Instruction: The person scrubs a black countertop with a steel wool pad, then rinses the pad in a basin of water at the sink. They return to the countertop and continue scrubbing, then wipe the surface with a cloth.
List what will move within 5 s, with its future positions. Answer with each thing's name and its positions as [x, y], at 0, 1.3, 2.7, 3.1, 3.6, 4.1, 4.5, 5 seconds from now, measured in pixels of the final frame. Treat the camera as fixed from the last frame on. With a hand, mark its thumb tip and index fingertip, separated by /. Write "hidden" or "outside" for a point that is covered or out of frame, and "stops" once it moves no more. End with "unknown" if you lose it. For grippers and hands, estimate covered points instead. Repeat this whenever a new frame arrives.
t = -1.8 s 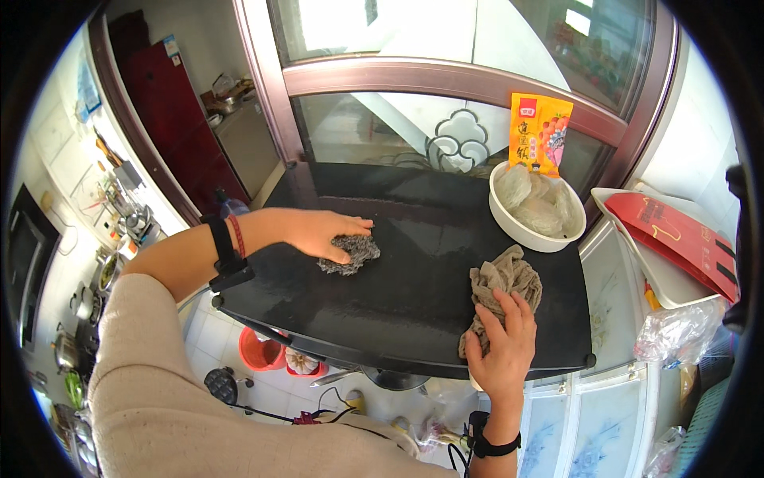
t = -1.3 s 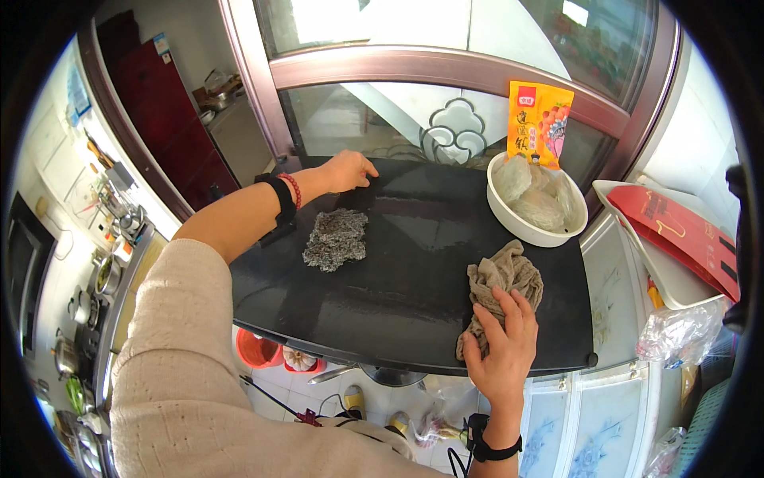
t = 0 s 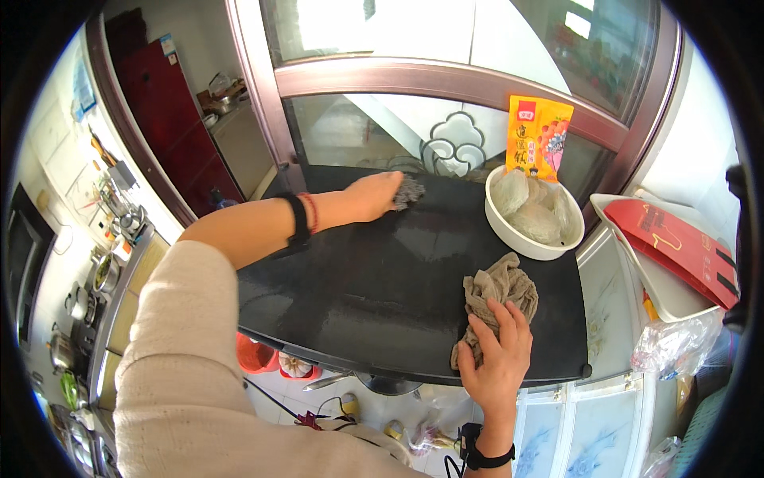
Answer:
steel wool pad: [406, 191] [313, 166] [323, 181] [291, 233] [282, 259] [345, 182] [372, 282] [549, 285]
gray-brown cleaning cloth: [498, 301] [498, 301] [498, 301] [498, 301] [498, 301] [498, 301] [498, 304] [433, 264]
left hand: [396, 208]/[405, 182] [297, 171]/[301, 166] [309, 188]/[312, 181] [280, 260]/[295, 231] [275, 278]/[291, 250] [351, 198]/[357, 181] [351, 303]/[388, 280] [532, 294]/[552, 271]
right hand: [468, 347]/[476, 322] [476, 350]/[484, 325] [474, 345]/[480, 320] [473, 346]/[481, 321] [469, 347]/[478, 320] [469, 344]/[477, 318] [464, 344]/[473, 322] [387, 338]/[392, 306]

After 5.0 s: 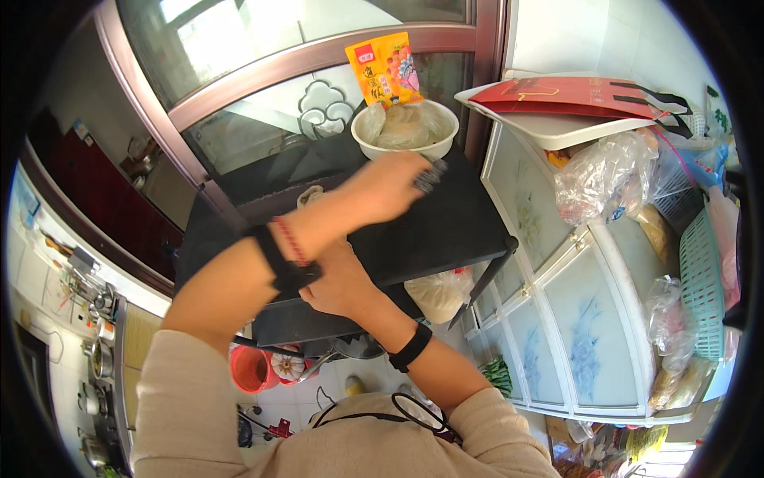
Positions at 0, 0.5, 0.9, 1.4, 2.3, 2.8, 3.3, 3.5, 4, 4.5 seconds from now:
steel wool pad: [429, 178] [435, 197] stops
gray-brown cleaning cloth: [313, 200] [317, 248] [310, 234] [282, 192] [260, 166] [254, 163] [256, 158] [268, 130] [233, 140] [218, 268]
left hand: [415, 192]/[426, 165] [363, 194]/[371, 147] [298, 246]/[290, 207] [215, 174]/[229, 158] [220, 177]/[234, 176] [157, 137]/[180, 127] [166, 100]/[178, 90] [157, 90]/[171, 83] [148, 136]/[155, 130] [173, 304]/[174, 293]
right hand: [302, 275]/[293, 246] [311, 267]/[310, 228] [308, 209]/[306, 201] [304, 154]/[288, 129] [218, 89]/[233, 87] [265, 30]/[278, 37] [301, 78]/[312, 54] [332, 22]/[333, 5] [295, 57]/[317, 46] [352, 264]/[352, 249]

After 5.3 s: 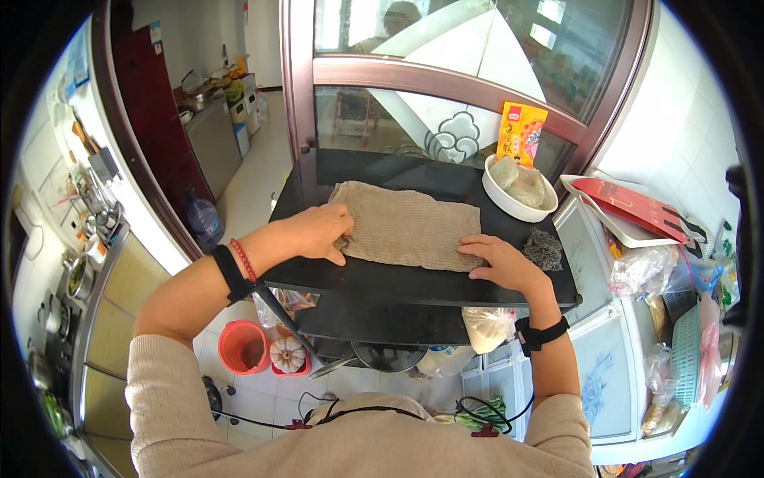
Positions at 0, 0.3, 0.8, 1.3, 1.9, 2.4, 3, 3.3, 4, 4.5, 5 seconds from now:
gray-brown cleaning cloth: [407, 227] [389, 218] [357, 221] [393, 229] [453, 238] [471, 198] [348, 162] [327, 163] [300, 225] [328, 261] [442, 274]
left hand: [341, 264]/[348, 232] [387, 296]/[386, 252] [318, 290]/[321, 265] [293, 270]/[282, 243] [291, 281]/[291, 256] [286, 290]/[297, 268] [298, 293]/[302, 266] [297, 288]/[302, 263] [273, 284]/[242, 226] [268, 258]/[252, 229] [418, 286]/[422, 247]
right hand: [471, 277]/[463, 251] [473, 214]/[463, 207] [364, 203]/[354, 180] [406, 262]/[401, 232] [437, 249]/[462, 220] [448, 179]/[477, 174] [321, 157]/[344, 142] [298, 165]/[313, 141] [284, 254]/[278, 221] [317, 302]/[294, 273] [480, 276]/[488, 241]

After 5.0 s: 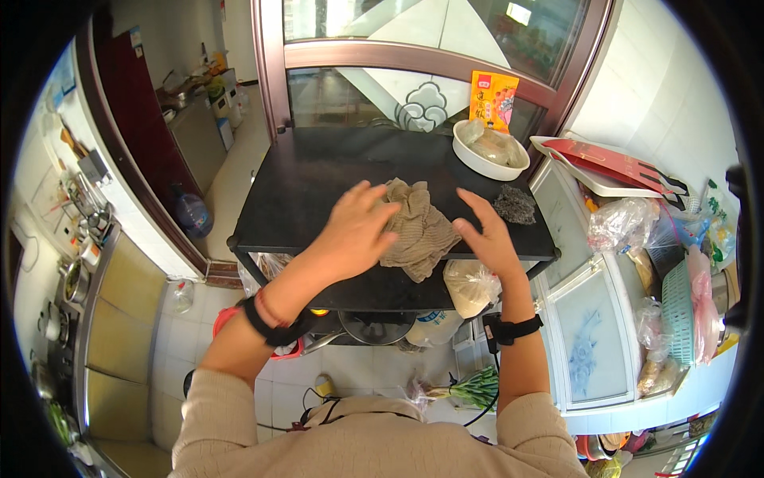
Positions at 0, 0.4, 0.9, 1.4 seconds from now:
gray-brown cleaning cloth: [414, 227] [416, 225] [332, 178] [324, 173]
left hand: [391, 240]/[393, 203] [437, 251]/[434, 222] [337, 185]/[324, 159] [335, 183]/[331, 154]
right hand: [453, 230]/[460, 197] [467, 235]/[473, 222] [467, 239]/[474, 224] [465, 242]/[473, 224]

